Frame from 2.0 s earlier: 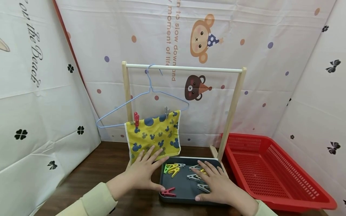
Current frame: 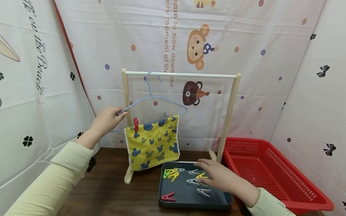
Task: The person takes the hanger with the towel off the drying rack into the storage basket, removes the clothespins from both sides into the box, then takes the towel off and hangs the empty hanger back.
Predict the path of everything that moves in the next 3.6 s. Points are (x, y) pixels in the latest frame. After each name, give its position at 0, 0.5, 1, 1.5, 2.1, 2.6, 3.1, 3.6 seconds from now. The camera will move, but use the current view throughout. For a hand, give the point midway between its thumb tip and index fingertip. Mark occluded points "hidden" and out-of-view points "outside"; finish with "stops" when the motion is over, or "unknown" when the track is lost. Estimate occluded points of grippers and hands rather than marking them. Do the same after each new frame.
light blue wire hanger: (150, 97) (149, 98) (152, 94) (156, 87) (168, 88) (184, 93) (189, 95) (200, 92)
yellow towel with blue pattern: (153, 143) (151, 145) (152, 142) (155, 138) (165, 144) (180, 157) (185, 159) (194, 153)
gray clothespin: (165, 117) (164, 118) (167, 115) (170, 111) (183, 116) (200, 125) (206, 128) (214, 124)
red clothespin: (136, 124) (134, 125) (136, 121) (138, 116) (146, 118) (158, 125) (163, 128) (173, 123)
left hand: (125, 115) (122, 115) (124, 109) (126, 100) (134, 102) (146, 108) (153, 110) (156, 103)
right hand: (197, 177) (199, 177) (201, 175) (202, 171) (213, 135) (215, 112) (222, 111) (231, 106)

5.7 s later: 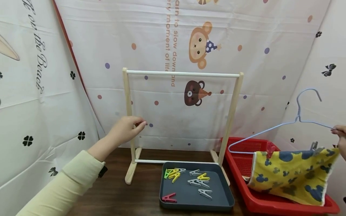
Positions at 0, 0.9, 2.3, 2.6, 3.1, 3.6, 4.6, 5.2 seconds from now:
light blue wire hanger: (298, 121) (293, 152) (283, 154) (273, 152) (266, 154) (263, 160) (264, 164) (264, 164)
yellow towel with blue pattern: (292, 175) (290, 189) (286, 190) (283, 186) (284, 183) (285, 184) stops
gray clothespin: (314, 148) (312, 181) (306, 186) stops
red clothespin: (270, 151) (269, 182) (263, 183) stops
left hand: (146, 127) (162, 141) (229, 176) (228, 174) (227, 175) (227, 176) (221, 168) (166, 166)
right hand: (339, 128) (336, 164) (326, 171) (334, 166) (343, 169) (329, 168) (312, 165) (297, 171)

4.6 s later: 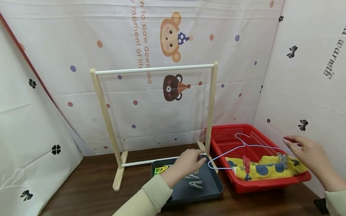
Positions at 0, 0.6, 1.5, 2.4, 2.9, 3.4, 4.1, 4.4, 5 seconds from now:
gray clothespin: (283, 160) (283, 160) (283, 160) (283, 160) (285, 158) (269, 153) (229, 155) (213, 158) (194, 164)
left hand: (207, 159) (151, 167) (119, 186) (146, 178) (155, 175) (161, 172) (173, 167) (181, 166) (192, 167)
right hand: (287, 142) (275, 149) unknown

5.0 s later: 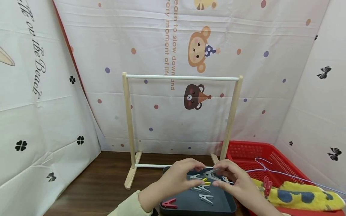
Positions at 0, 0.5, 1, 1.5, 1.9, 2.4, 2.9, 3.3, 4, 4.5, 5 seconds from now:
gray clothespin: (211, 175) (204, 175) (204, 175) (186, 177) (187, 183) (185, 192) (185, 193) stops
left hand: (207, 178) (208, 179) (206, 180) (194, 182) (187, 188) (184, 193) (187, 194) (187, 198) (193, 183) (174, 176) (163, 177)
right hand: (216, 175) (208, 176) (208, 177) (215, 181) (226, 183) (233, 184) (234, 184) (237, 184) (248, 177) (263, 175) (265, 181)

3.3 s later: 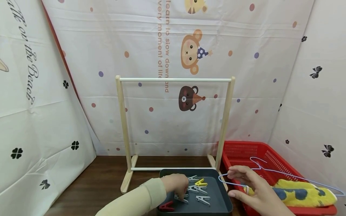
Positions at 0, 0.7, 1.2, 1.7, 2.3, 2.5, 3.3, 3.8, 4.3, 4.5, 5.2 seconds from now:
red clothespin: (260, 183) (260, 183) (260, 183) (260, 183) (261, 183) (261, 183) (259, 182) (259, 181) (259, 179) (259, 179) (251, 174)
left hand: (184, 200) (189, 184) (169, 178) (157, 179) (162, 186) (162, 187) (160, 190) (160, 190) (159, 190) (160, 191) (160, 182)
right hand: (232, 183) (242, 176) (257, 173) (260, 179) (260, 182) (261, 182) (261, 180) (262, 180) (262, 178) (262, 178) (254, 173)

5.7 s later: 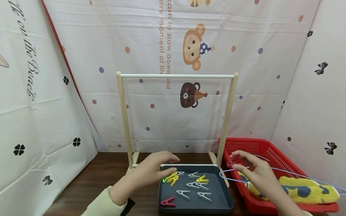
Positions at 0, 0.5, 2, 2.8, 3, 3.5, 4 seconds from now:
red clothespin: (231, 163) (210, 162) (191, 168) (191, 166) (190, 169) (186, 178) (185, 180)
left hand: (179, 169) (190, 166) (194, 173) (191, 171) (191, 173) (186, 179) (185, 181)
right hand: (234, 161) (211, 163) (205, 170) (212, 174) (214, 175) (217, 175) (220, 175)

